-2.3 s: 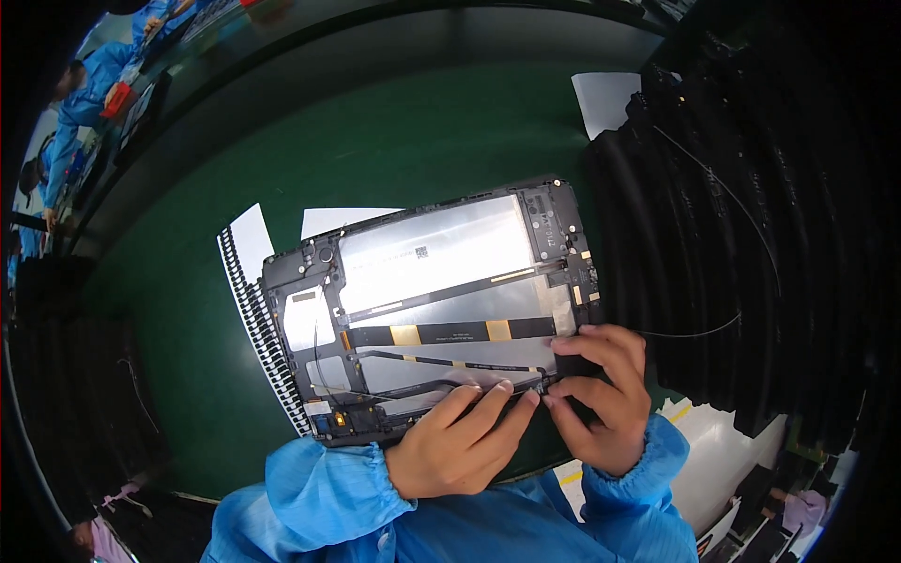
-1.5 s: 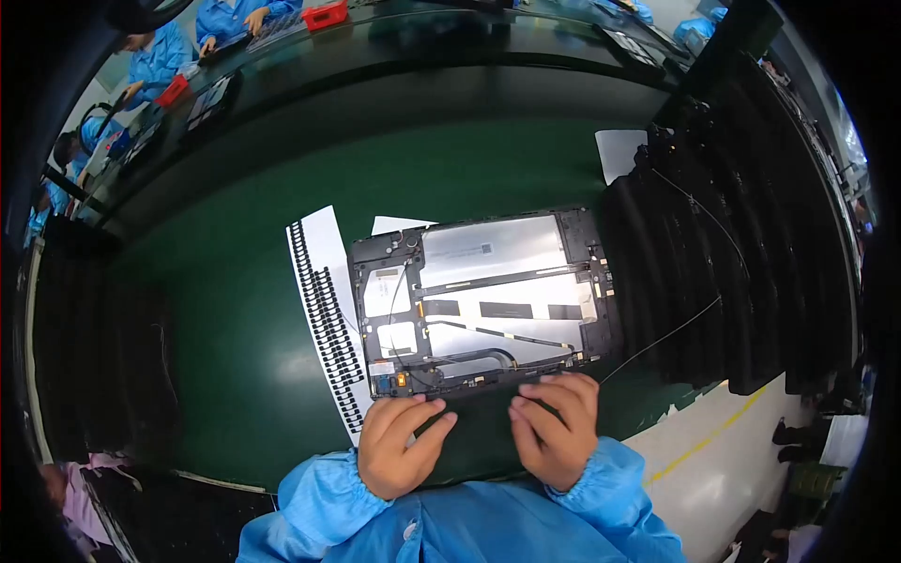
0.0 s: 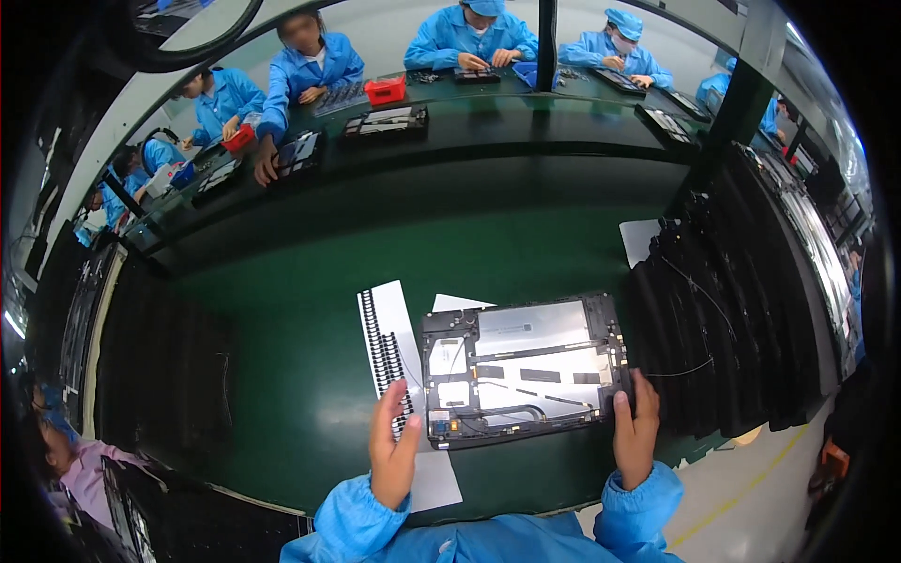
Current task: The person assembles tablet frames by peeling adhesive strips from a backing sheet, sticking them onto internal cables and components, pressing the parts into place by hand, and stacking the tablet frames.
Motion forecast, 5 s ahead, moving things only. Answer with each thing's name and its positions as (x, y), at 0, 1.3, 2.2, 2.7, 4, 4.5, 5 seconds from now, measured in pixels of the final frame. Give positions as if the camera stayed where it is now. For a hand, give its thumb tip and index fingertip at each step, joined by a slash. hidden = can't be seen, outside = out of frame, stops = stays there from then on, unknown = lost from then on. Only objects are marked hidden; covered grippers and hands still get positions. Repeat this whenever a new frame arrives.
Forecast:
black tablet frame with silver panel: (524, 369) (272, 372) stops
left hand: (414, 419)/(398, 385) (288, 423)/(234, 423) (404, 388)/(394, 357) (470, 449)/(483, 432) (481, 461)/(497, 445) (481, 458)/(497, 443) (432, 462)/(447, 449)
right hand: (621, 396)/(638, 372) (435, 417)/(432, 400) (374, 338)/(383, 336) (546, 451)/(547, 447) (526, 452)/(528, 442) (523, 448)/(520, 439) (521, 455)/(517, 441)

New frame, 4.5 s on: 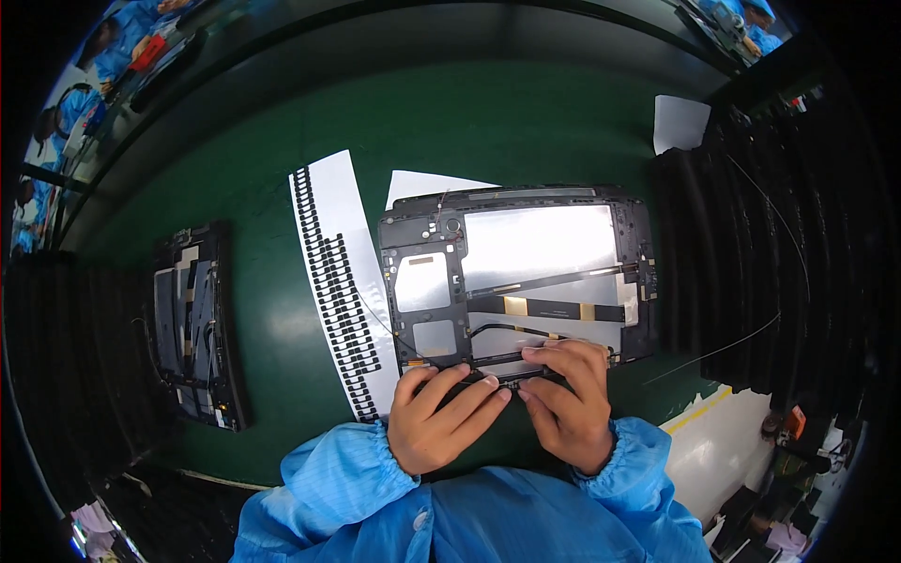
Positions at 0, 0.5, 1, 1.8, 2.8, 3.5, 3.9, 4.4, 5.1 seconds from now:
black tablet frame with silver panel: (515, 291) (519, 293) (519, 293) (525, 289) (525, 284) (527, 283) (522, 287) (532, 288) (211, 325)
left hand: (478, 410)/(499, 391) (414, 425)/(434, 413) (370, 404)/(377, 386) (522, 410)/(551, 387) (565, 409)/(587, 377) (561, 404)/(589, 375) (560, 397)/(586, 369) (390, 353)/(358, 304) (239, 433)/(186, 417)
right hand: (532, 395)/(530, 386) (532, 408)/(530, 397) (391, 417)/(394, 423) (614, 373)/(624, 373) (594, 380)/(606, 379) (600, 378)/(611, 372) (598, 364)/(615, 361) (625, 334)/(644, 302) (333, 255)/(345, 199)

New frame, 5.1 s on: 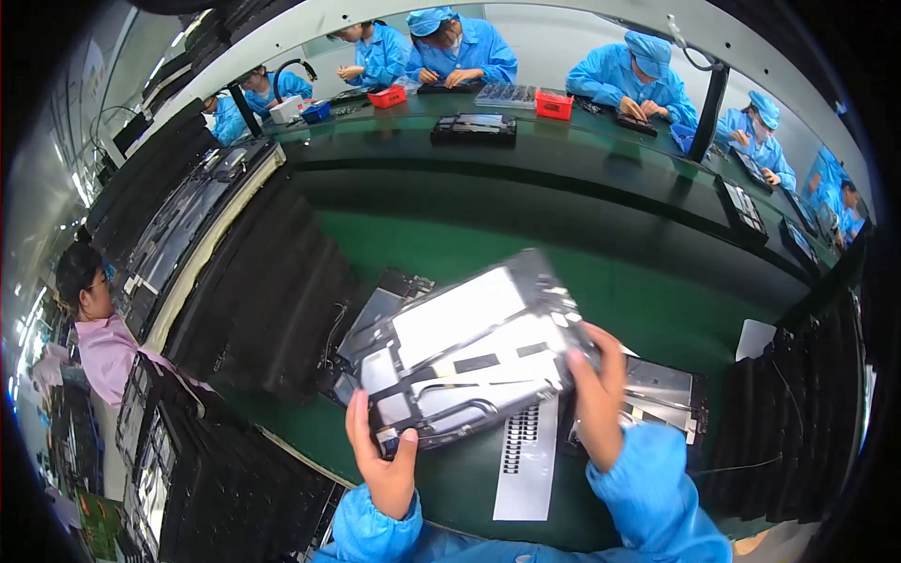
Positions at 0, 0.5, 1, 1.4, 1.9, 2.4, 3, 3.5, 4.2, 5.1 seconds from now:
black tablet frame with silver panel: (465, 352) (401, 344) (409, 337) stops
left hand: (409, 431)/(364, 395) (390, 407)/(340, 405) (535, 413)/(534, 381) (524, 413)/(520, 376) (512, 409)/(507, 376) (566, 467)/(583, 444) (570, 479)/(592, 460) (576, 482)/(599, 467) (585, 467)/(601, 452) (583, 471)/(601, 455)
right hand: (570, 356)/(583, 329) (459, 291)/(465, 280) (562, 362)/(562, 365) (527, 347)/(535, 346) (505, 347)/(511, 344) (655, 508)/(660, 506) (623, 470)/(629, 468) stops

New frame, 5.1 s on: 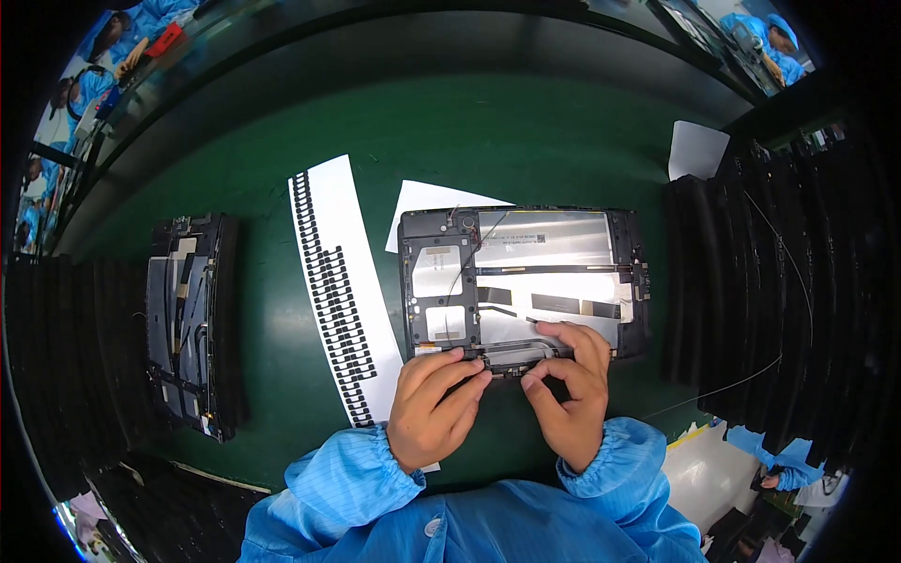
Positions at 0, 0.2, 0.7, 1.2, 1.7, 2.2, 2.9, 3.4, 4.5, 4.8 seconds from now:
left hand: (470, 394)/(484, 373) (474, 398)/(494, 377) (478, 399)/(507, 378) (478, 399)/(506, 380) (480, 397)/(508, 374) (363, 383)/(363, 344) (360, 381)/(355, 346) (488, 415)/(514, 383) (560, 395)/(584, 366) (560, 394)/(582, 366)

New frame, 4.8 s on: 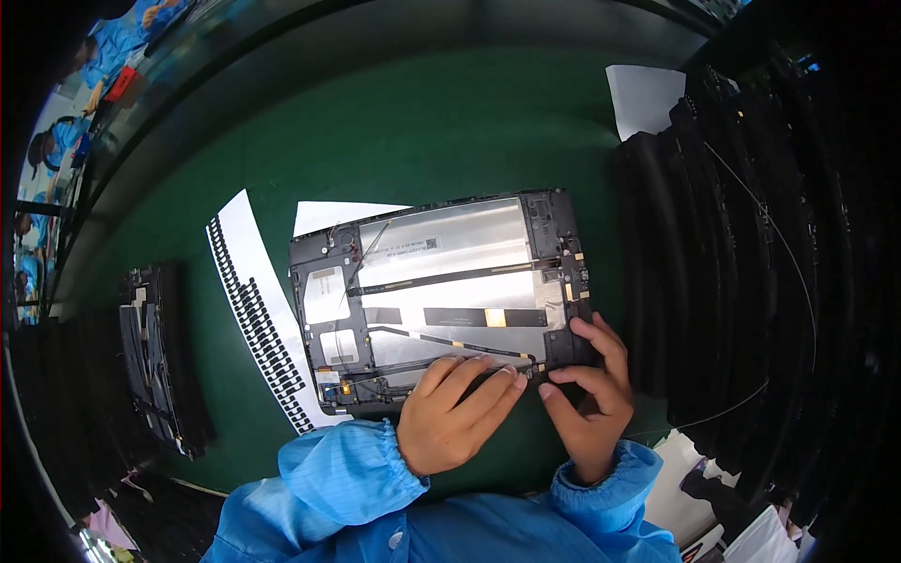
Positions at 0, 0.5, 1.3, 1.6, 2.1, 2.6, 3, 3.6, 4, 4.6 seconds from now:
black tablet frame with silver panel: (438, 300) (436, 300) (442, 295) (445, 290) (170, 368) (172, 350) (155, 329) (148, 367) stops
left hand: (493, 410)/(515, 380) (492, 408)/(518, 383) (381, 452)/(375, 424) (371, 378)/(323, 333) (217, 479)/(175, 446) (194, 434)/(187, 426) (177, 413)/(172, 412) (557, 552)/(598, 446) unknown
right hand: (543, 387)/(554, 378) (540, 384)/(543, 380) (552, 379)/(578, 342) (552, 321)/(593, 286) (235, 287)/(240, 214) (169, 253)/(179, 223) (162, 269)/(182, 240) unknown

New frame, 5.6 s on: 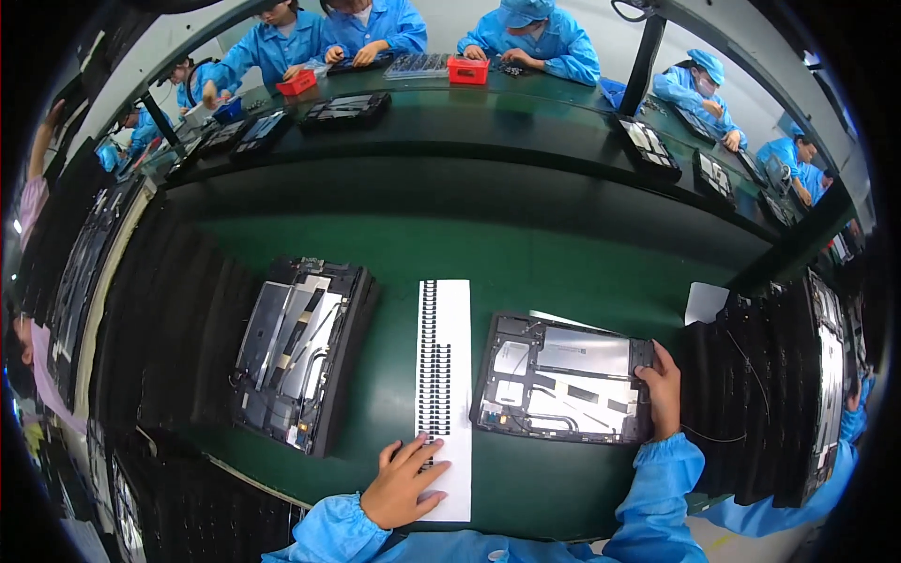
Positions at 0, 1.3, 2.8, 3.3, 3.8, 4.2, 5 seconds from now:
left hand: (441, 493)/(446, 463) (483, 437)/(498, 419) (518, 458)/(534, 445) (517, 457)/(534, 444) (517, 454)/(534, 440) (421, 430)/(431, 408) (427, 439)/(435, 412)
right hand: (638, 371)/(646, 342) (586, 448)/(589, 446) (554, 447)/(559, 446) (556, 453)/(560, 445) (549, 455)/(554, 443) (471, 464)/(471, 453) (459, 469)/(463, 469)

